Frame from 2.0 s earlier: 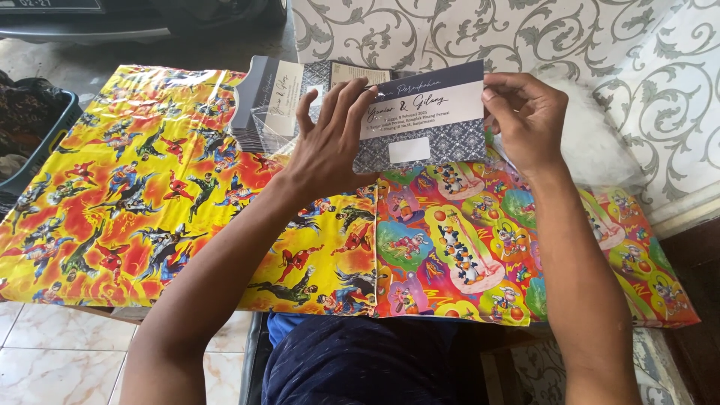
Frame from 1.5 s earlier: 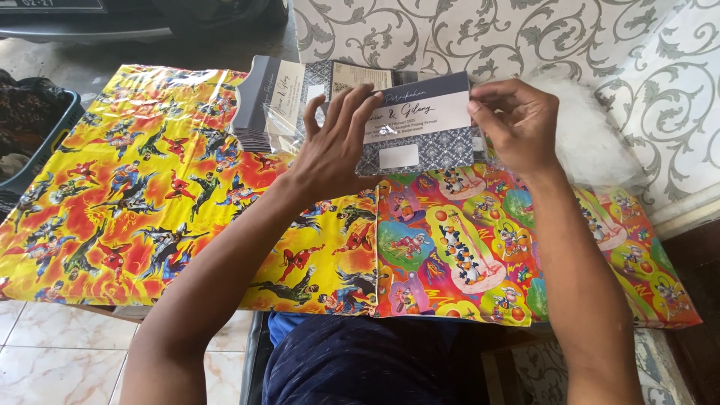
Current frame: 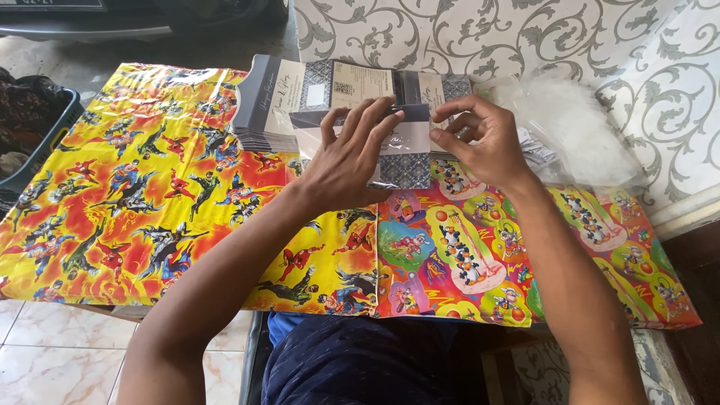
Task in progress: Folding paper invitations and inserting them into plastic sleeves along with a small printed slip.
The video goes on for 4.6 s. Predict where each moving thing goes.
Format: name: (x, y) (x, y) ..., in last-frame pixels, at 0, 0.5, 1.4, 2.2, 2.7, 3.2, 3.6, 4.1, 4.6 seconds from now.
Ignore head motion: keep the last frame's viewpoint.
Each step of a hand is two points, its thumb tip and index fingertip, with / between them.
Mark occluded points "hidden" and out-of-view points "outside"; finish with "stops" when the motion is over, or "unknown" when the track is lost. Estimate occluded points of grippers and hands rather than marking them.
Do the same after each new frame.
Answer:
folded navy and cream invitation: (362, 153) (351, 164) (346, 184) stops
clear plastic sleeve: (356, 155) (349, 165) (346, 184) stops
small white printed slip: hidden hidden hidden hidden (523, 104) (434, 127) (413, 138) (397, 155) (428, 135)
left hand: (385, 192)/(402, 112) (394, 198)/(413, 124) (402, 164)/(391, 118) (379, 137)/(358, 125) (377, 136)/(362, 129) (370, 131)/(364, 131) (378, 129)/(368, 131) stops
right hand: (429, 135)/(435, 114) (417, 146)/(424, 125) (410, 151)/(408, 149) (513, 147)/(527, 137) (526, 114)/(533, 109) (451, 134)/(445, 123) (428, 139)/(422, 133) (410, 151)/(403, 148) (434, 137)/(431, 114)

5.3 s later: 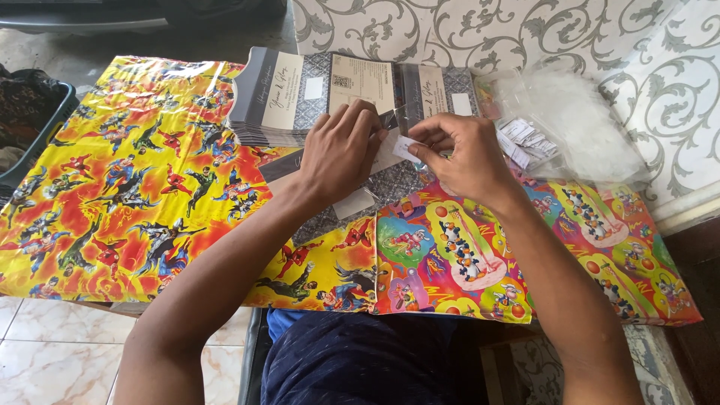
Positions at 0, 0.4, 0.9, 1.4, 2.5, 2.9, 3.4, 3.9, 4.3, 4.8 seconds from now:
folded navy and cream invitation: (343, 178) (343, 178) (343, 179) (344, 181) (348, 180) (370, 196) (415, 215) (429, 229) stops
clear plastic sleeve: (347, 177) (346, 177) (346, 178) (348, 180) (350, 179) (373, 193) (415, 213) (429, 227) stops
small white printed slip: (408, 150) (406, 160) (394, 167) (389, 182) (392, 181) (411, 182) (433, 185) (429, 192) stops
left hand: (386, 129)/(376, 130) (387, 129)/(376, 133) (387, 132)/(377, 135) (391, 137)/(380, 140) (374, 129)/(365, 116) (377, 138)/(365, 114) (384, 157)/(374, 125) (386, 171)/(381, 148) (381, 173)/(381, 160) (382, 179)/(378, 164)
right hand: (412, 147)/(410, 134) (412, 152)/(412, 134) (409, 157)/(404, 139) (412, 162)/(403, 147) (423, 163)/(422, 155) (433, 151)/(428, 149) (438, 153)/(429, 154) (427, 159)/(416, 163) (419, 166)/(419, 161) (424, 169)/(419, 162)

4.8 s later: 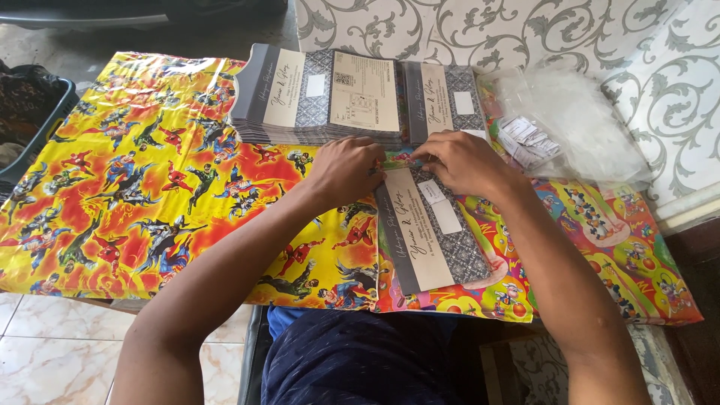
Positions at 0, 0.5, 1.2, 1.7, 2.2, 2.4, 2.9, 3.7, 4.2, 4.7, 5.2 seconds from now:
left hand: (383, 178)/(379, 163) (383, 176)/(384, 169) (383, 174)/(388, 169) (383, 177)/(390, 171) (395, 183)/(399, 171) (382, 178)/(391, 168) (382, 176)/(392, 168) (382, 180)/(391, 167) (378, 175)/(392, 164) (384, 180)/(387, 172) (384, 187)/(395, 173)
right hand: (425, 168)/(420, 161) (429, 168)/(418, 167) (433, 167)/(417, 167) (435, 168)/(419, 169) (440, 170)/(425, 168) (443, 170)/(429, 170) (439, 169)/(439, 164) (448, 161)/(445, 160) (436, 170)/(429, 165) (437, 174)/(421, 169) (438, 172)/(419, 174)

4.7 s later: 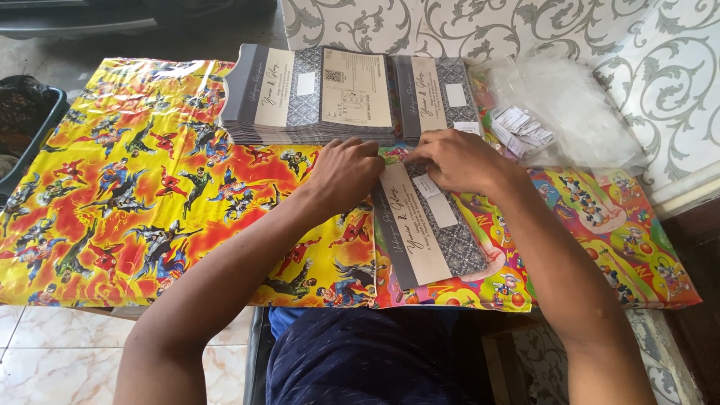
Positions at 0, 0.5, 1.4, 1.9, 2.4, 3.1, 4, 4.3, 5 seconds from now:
folded navy and cream invitation: (429, 223) (428, 223) (429, 226) (429, 226) (427, 227) (438, 225) (448, 218) stops
clear plastic sleeve: (429, 223) (428, 223) (429, 226) (429, 226) (427, 227) (438, 225) (448, 218) stops
left hand: (378, 176)/(381, 168) (379, 183)/(389, 168) (357, 184)/(374, 176) (360, 182)/(371, 178) (352, 186)/(363, 186) (355, 188)/(376, 195) (360, 196)/(386, 204) stops
right hand: (430, 167)/(415, 163) (431, 165)/(413, 168) (433, 168)/(413, 172) (440, 168)/(420, 175) (448, 178)/(436, 178) (449, 177)/(444, 170) (381, 184)/(413, 187) (380, 183)/(417, 185) (436, 155)/(462, 165)

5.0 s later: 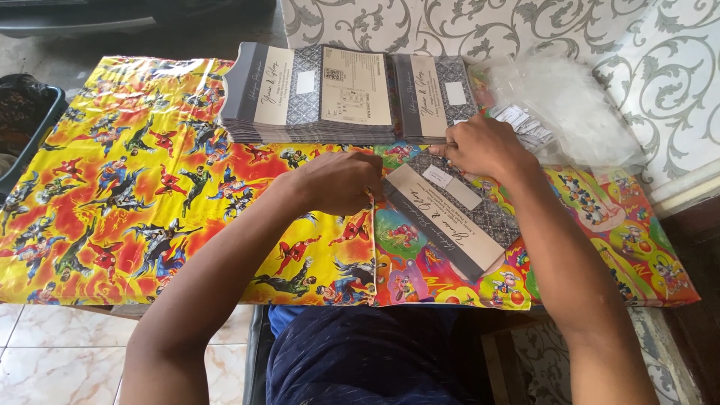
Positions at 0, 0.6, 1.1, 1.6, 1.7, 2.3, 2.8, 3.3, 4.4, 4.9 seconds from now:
right hand: (436, 153)/(463, 163) (437, 155)/(462, 166) (380, 184)/(414, 191) (430, 154)/(459, 165) (431, 153)/(460, 163) (387, 178)/(425, 190) (412, 161)/(444, 175) (424, 155)/(452, 170) (434, 158)/(457, 167) (418, 171)/(438, 160)

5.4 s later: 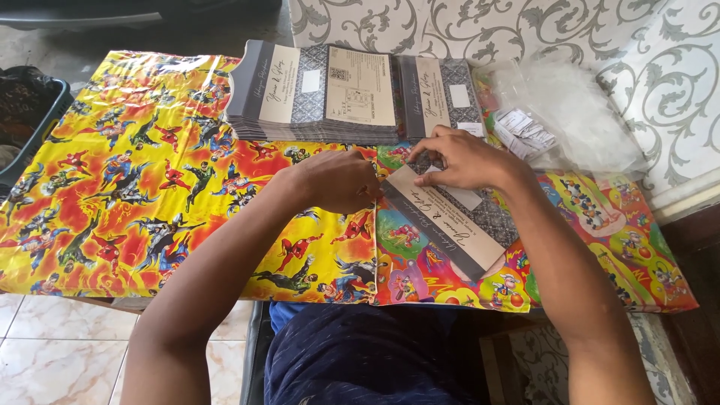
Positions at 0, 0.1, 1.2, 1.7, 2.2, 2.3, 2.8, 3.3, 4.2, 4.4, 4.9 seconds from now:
folded navy and cream invitation: (448, 216) (448, 217) (433, 154) (457, 101) (430, 87) (420, 88) (404, 116) (408, 111) (412, 121) (419, 116) (417, 97)
clear plastic sleeve: (448, 216) (448, 217) (433, 154) (457, 101) (430, 87) (420, 88) (404, 116) (408, 111) (412, 121) (419, 116) (417, 97)
small white printed slip: hidden hidden (451, 120) (486, 90) (394, 156) (371, 148) (342, 140) (347, 133) (364, 135) (365, 141) (381, 142)
left hand: (370, 195)/(381, 202) (370, 196)/(381, 202) (410, 156)/(390, 85) (407, 161)/(395, 121) (378, 115)/(366, 101) (366, 98)/(344, 80) (336, 74)/(335, 64) (328, 76)/(340, 76) (344, 82)/(352, 73) (345, 82)/(350, 72) (375, 125)/(338, 62)
right hand: (412, 182)/(414, 159) (412, 182)/(415, 158) (450, 91)/(455, 111) (518, 60)/(507, 47) (483, 80)/(502, 62) (478, 92)/(496, 65) (456, 109)/(456, 93) (456, 119)/(451, 102) (454, 143)/(462, 127) (461, 132)/(456, 109) (474, 105)/(469, 91)

